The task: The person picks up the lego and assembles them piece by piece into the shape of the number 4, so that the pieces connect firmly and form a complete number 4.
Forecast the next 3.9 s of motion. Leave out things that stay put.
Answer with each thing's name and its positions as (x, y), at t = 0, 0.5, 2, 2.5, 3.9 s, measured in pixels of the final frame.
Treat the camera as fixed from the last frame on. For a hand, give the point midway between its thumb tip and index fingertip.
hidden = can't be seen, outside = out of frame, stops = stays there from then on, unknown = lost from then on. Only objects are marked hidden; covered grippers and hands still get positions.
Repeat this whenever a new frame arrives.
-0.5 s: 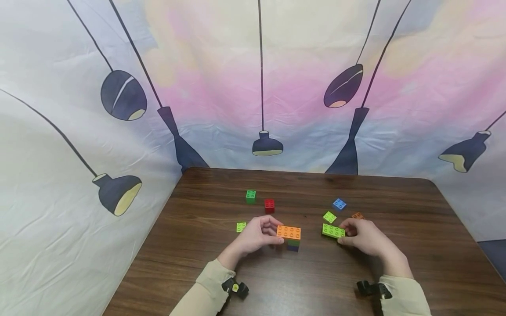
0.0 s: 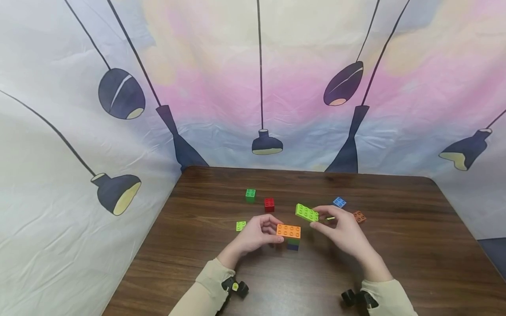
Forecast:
long lime green lego plate: (307, 212) (291, 228) (280, 229) (278, 229) (279, 239)
right hand: (306, 219) (290, 230) (280, 232) (277, 232) (274, 242)

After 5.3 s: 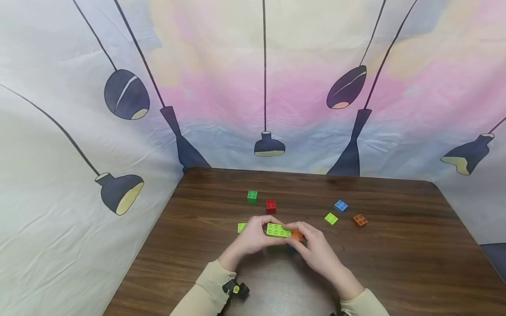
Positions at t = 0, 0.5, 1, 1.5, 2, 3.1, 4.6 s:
left hand: (280, 235) (278, 235) (280, 232) (281, 232) (280, 232) (277, 232) (257, 218)
right hand: (278, 235) (287, 238) stops

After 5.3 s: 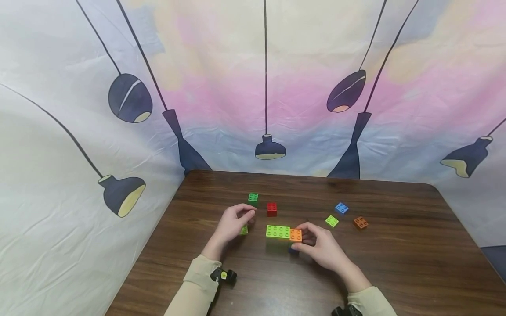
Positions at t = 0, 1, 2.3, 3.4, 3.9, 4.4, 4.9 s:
small lime green square lego: (244, 230) (244, 230) (247, 224) (274, 239) (275, 238) hidden hidden
left hand: (248, 213) (242, 217) (245, 226) (268, 235) (269, 234) (269, 231) (270, 228)

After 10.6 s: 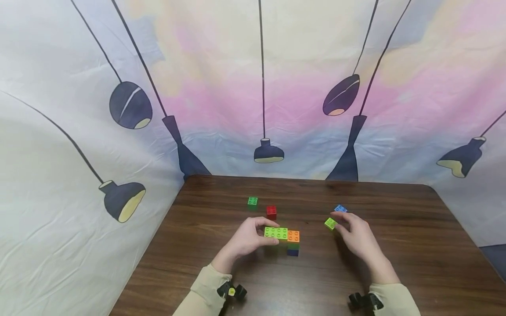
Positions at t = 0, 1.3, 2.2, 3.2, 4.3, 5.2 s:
small lime green square lego: (330, 224) (328, 232) (292, 236) (295, 237) stops
right hand: (328, 221) (321, 235) (285, 242) stops

